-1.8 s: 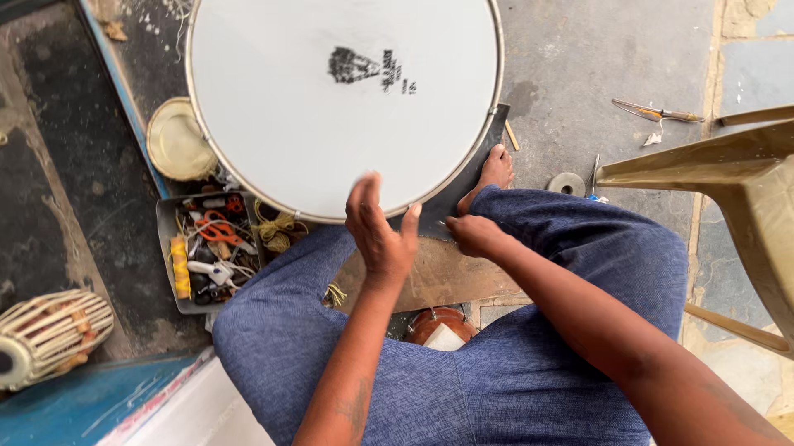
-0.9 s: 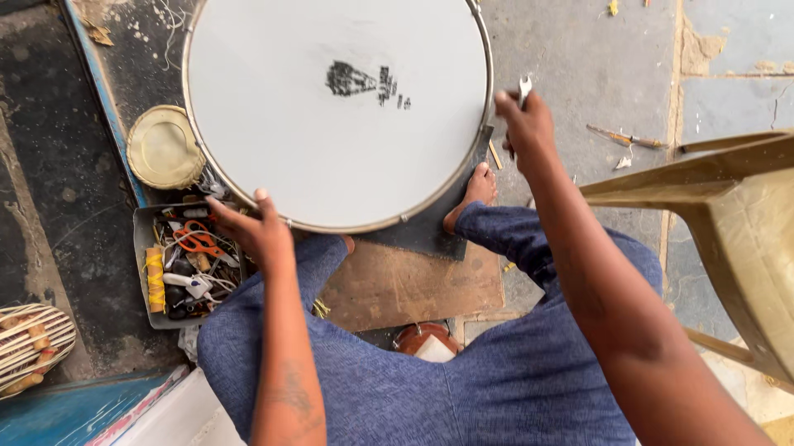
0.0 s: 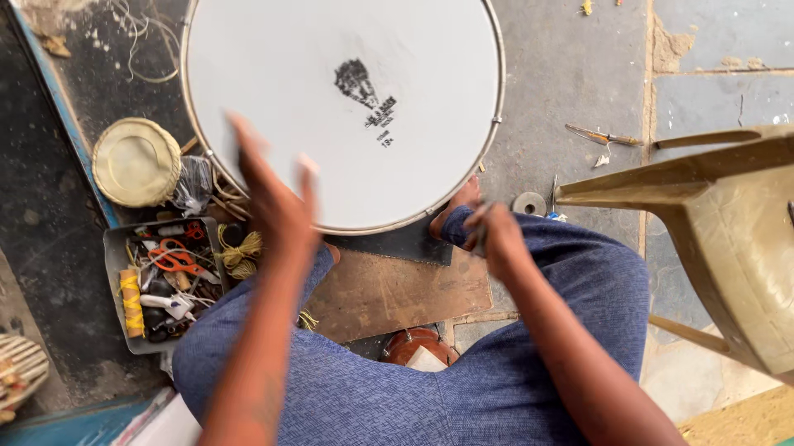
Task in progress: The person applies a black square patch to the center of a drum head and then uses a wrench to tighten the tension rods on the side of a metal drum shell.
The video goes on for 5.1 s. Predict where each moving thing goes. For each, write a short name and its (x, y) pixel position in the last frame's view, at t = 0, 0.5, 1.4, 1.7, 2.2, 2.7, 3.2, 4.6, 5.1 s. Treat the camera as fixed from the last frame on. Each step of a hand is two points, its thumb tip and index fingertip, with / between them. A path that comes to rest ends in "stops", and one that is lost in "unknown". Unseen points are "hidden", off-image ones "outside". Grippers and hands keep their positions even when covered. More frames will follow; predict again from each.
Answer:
small steel wrench: (481, 225) (415, 221) (415, 227) (443, 225) (397, 231) (406, 242) (443, 229) (394, 228) (430, 194)
left hand: (304, 172)/(240, 135) (423, 230)/(404, 180) (409, 219)/(399, 219) (412, 222)/(399, 223) (407, 222)/(396, 220) (411, 223)/(399, 222) (412, 230)/(374, 199) (422, 221)/(397, 222) (419, 224)/(395, 225)
right hand: (489, 207)/(473, 205) (405, 224)/(400, 226) (414, 239)/(413, 228) (432, 241)/(433, 235) (385, 228)/(381, 228) (399, 252)/(404, 239) (446, 244)/(442, 235) (389, 228)/(387, 231) (425, 229)/(418, 219)

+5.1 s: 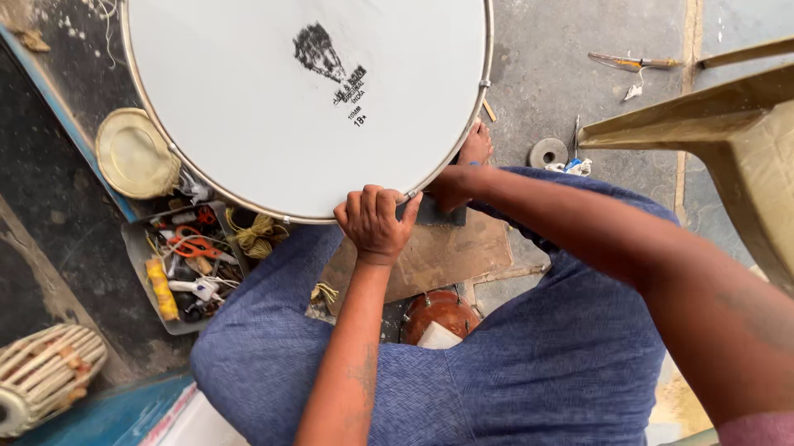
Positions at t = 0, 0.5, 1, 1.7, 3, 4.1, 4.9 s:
large metal drum with white head: (306, 47) (303, 52) (303, 52) (296, 69) (297, 61) stops
small steel wrench: (432, 165) (471, 118) (521, 59) (471, 172) (381, 222) (395, 232) (382, 230)
left hand: (419, 200)/(394, 204) (421, 200)/(394, 158) (374, 210)/(301, 183) (157, 102)/(155, 86) (386, 208)/(364, 211) stops
right hand: (431, 201)/(423, 193) (473, 196)/(474, 186) (496, 53)/(503, 55) (438, 177)/(453, 172) (371, 215)/(368, 221) (394, 234)/(388, 242) (380, 221)/(377, 225)

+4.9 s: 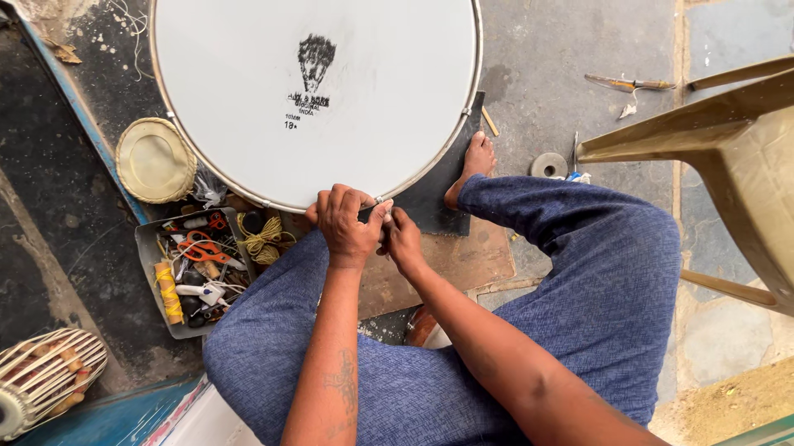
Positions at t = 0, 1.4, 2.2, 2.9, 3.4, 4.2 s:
small steel wrench: (387, 224) hidden hidden (399, 216) (424, 233) (389, 231)
left hand: (393, 202)/(370, 206) (391, 204)/(368, 207) (392, 205)/(367, 207) (391, 205)/(369, 207) (397, 198)/(334, 173) (387, 202)/(357, 172)
right hand: (386, 216)/(382, 219) (377, 203)/(360, 207) (377, 203)/(357, 208) (409, 237)/(397, 221) (434, 251)/(432, 246) (387, 229)/(380, 231)

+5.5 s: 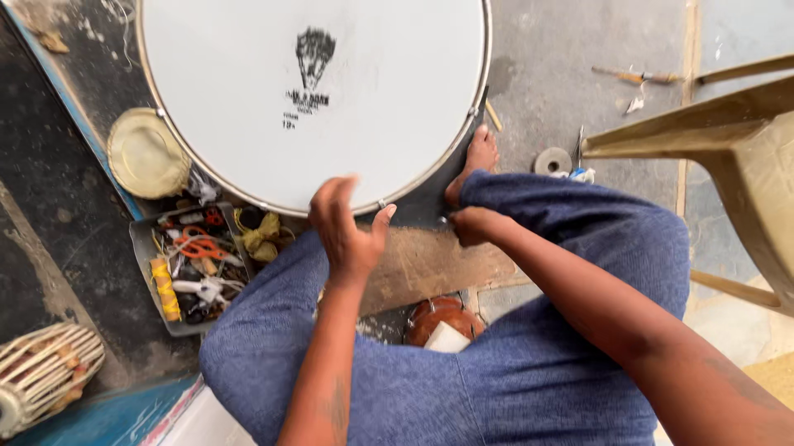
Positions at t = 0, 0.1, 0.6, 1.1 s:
small steel wrench: (447, 222) (440, 210) (423, 226) hidden
left hand: (397, 209)/(360, 191) (399, 204)/(338, 182) (411, 203)/(362, 161) (400, 211)/(382, 204)
right hand: (464, 243)/(460, 233) (454, 232)/(452, 219) (423, 230)/(418, 232) (377, 217)/(368, 218)

